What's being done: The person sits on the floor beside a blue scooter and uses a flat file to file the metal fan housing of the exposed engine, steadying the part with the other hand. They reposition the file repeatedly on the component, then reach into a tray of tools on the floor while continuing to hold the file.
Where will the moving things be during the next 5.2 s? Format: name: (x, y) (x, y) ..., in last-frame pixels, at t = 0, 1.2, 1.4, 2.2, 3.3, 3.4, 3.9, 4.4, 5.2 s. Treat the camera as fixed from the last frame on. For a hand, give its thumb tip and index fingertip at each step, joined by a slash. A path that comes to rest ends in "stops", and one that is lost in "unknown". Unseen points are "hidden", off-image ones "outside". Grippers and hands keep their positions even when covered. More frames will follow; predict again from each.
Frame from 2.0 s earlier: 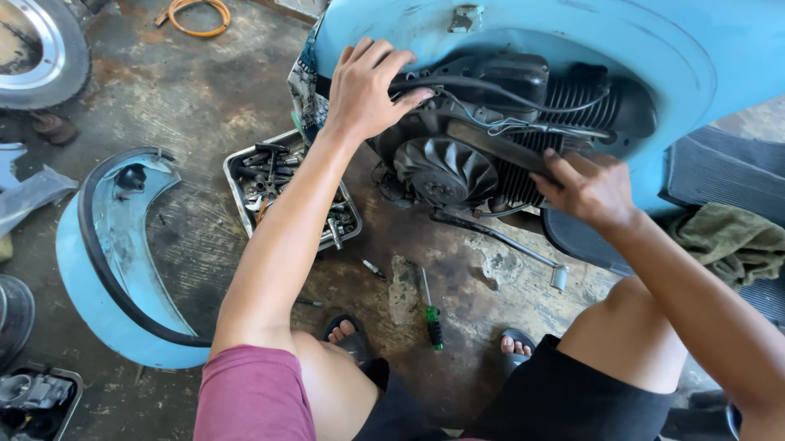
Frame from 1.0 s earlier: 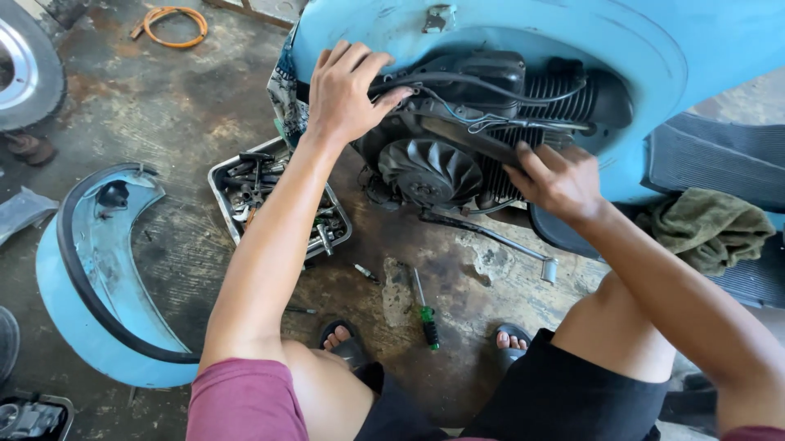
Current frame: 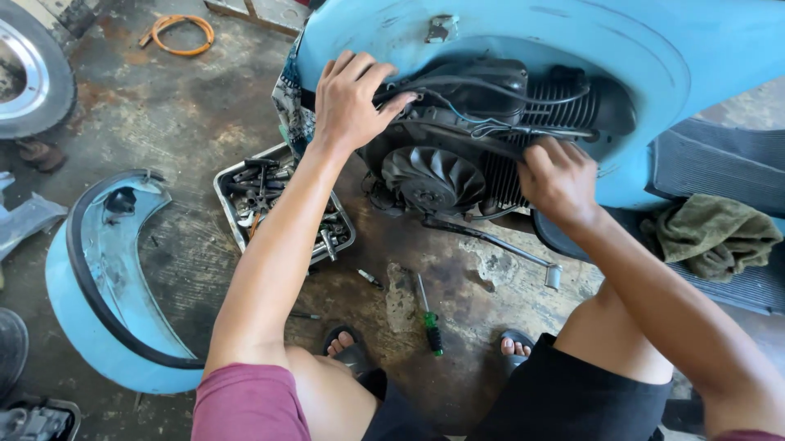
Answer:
left hand: (414, 92)/(391, 73) (408, 98)/(387, 76) (406, 97)/(388, 81) stops
right hand: (532, 155)/(536, 162) (512, 167)/(524, 162) (506, 168)/(521, 159) (503, 168)/(519, 158) (508, 170)/(516, 156) (504, 171)/(515, 156) (503, 168)/(514, 159) (516, 174)/(533, 164) (505, 171)/(517, 163)

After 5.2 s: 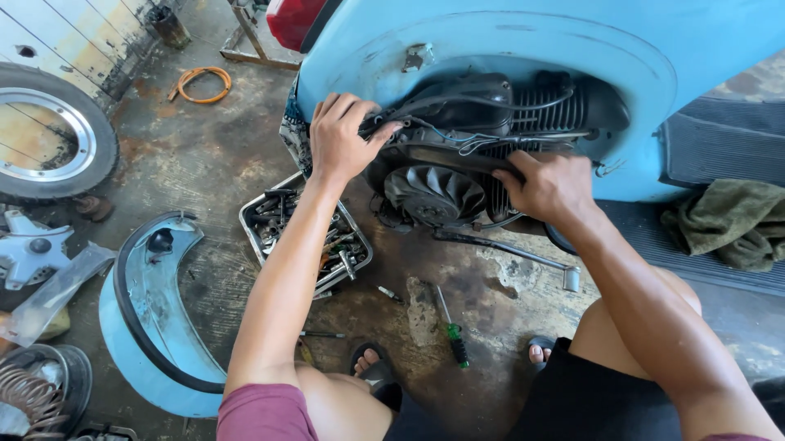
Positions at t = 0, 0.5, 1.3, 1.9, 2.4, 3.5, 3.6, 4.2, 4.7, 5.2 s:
long flat brown file: (471, 160) (459, 163) (465, 163) (470, 162) (471, 155) (474, 163) (498, 174) (546, 210) (533, 203) (540, 193)
right hand: (506, 176)/(517, 166) (493, 180)/(505, 170) (498, 170)/(513, 173) (501, 180)/(515, 172) (513, 164)/(528, 175) (509, 182)/(523, 172) (530, 196)/(549, 186) (585, 214)/(594, 205) (568, 210)/(581, 203) (579, 202)/(592, 197)

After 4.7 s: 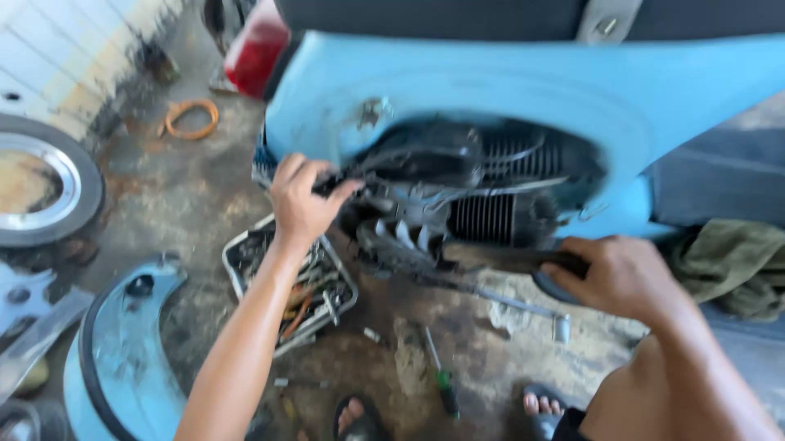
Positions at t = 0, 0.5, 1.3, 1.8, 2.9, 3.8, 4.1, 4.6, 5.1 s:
long flat brown file: (515, 257) (520, 249) (483, 229) (457, 221) (455, 246) (404, 215) (393, 226) (412, 217) (398, 233)
left hand: (363, 181)/(331, 176) (362, 181)/(331, 176) (362, 184)/(330, 179) (359, 187)/(328, 182) (350, 180)/(331, 169) (351, 173)/(337, 162) stops
right hand: (553, 267)/(568, 257) (564, 262)/(578, 255) (524, 240)/(538, 234) (498, 229)/(512, 218) (484, 278)/(512, 240) (442, 245)/(444, 223) (435, 255)/(433, 234) (445, 257)/(446, 229) (437, 300)/(427, 242)

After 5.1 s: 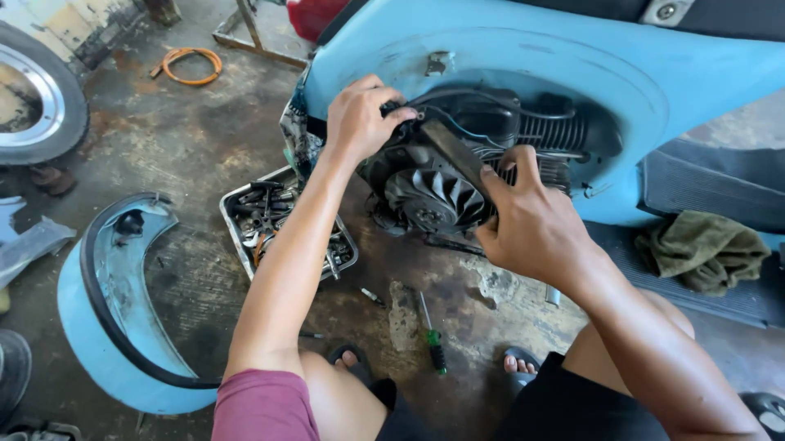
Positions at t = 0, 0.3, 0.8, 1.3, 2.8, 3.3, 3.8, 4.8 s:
long flat brown file: (466, 159) (470, 176) (447, 174) (462, 172) (466, 190) (482, 193) (455, 187) (466, 178)
right hand: (492, 219)/(489, 170) (474, 216)/(486, 192) (449, 206)/(468, 196) (473, 205)/(492, 200) (463, 215)/(464, 216) (473, 212)/(474, 214) (449, 207)/(452, 210) (467, 185)/(468, 195)

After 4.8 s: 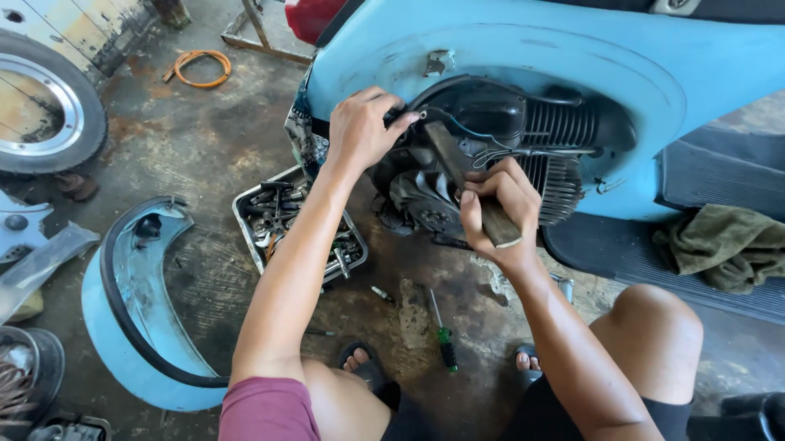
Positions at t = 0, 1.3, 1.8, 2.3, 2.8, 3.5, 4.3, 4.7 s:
long flat brown file: (469, 180) (512, 202) (543, 247) (543, 236) (527, 237) (465, 229) (413, 255) (418, 192)
left hand: (409, 119)/(400, 107) (411, 119)/(404, 106) (413, 126)/(404, 112) (417, 126)/(402, 113) (395, 117)/(392, 115) (352, 167)/(351, 162) (343, 179)/(337, 175) (357, 156)/(348, 129)
right hand: (470, 187)/(472, 197) (508, 214)/(507, 225) (555, 243)/(557, 237) (558, 237)/(560, 229) (539, 244)/(535, 235) (488, 234)/(490, 222) (426, 285)/(425, 258) (459, 206)/(449, 199)

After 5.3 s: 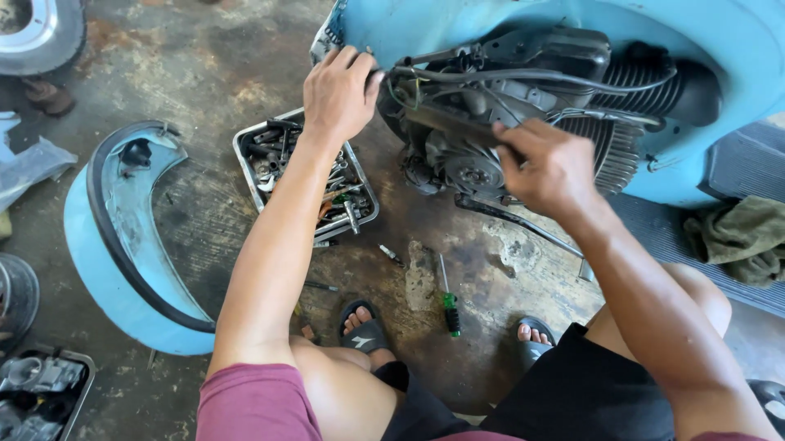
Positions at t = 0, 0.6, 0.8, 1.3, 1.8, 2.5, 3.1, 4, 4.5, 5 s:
long flat brown file: (464, 129) (475, 127) (480, 121) (494, 116) (487, 109) (476, 122) (510, 130) (518, 132) (500, 122) (477, 120)
left hand: (374, 74)/(370, 69) (366, 70)/(369, 65) (388, 63)/(389, 45) (415, 88)/(425, 50) (407, 77)/(421, 61) (417, 72)/(427, 61) (412, 70)/(423, 58) stops
right hand: (506, 137)/(500, 135) (525, 134)/(518, 129) (535, 128)/(527, 119) (551, 117)/(540, 120) (545, 116)/(538, 107) (523, 145)/(524, 142) (552, 161)/(560, 150) (561, 158)/(568, 149) (544, 149)/(547, 142) (526, 136)/(527, 139)

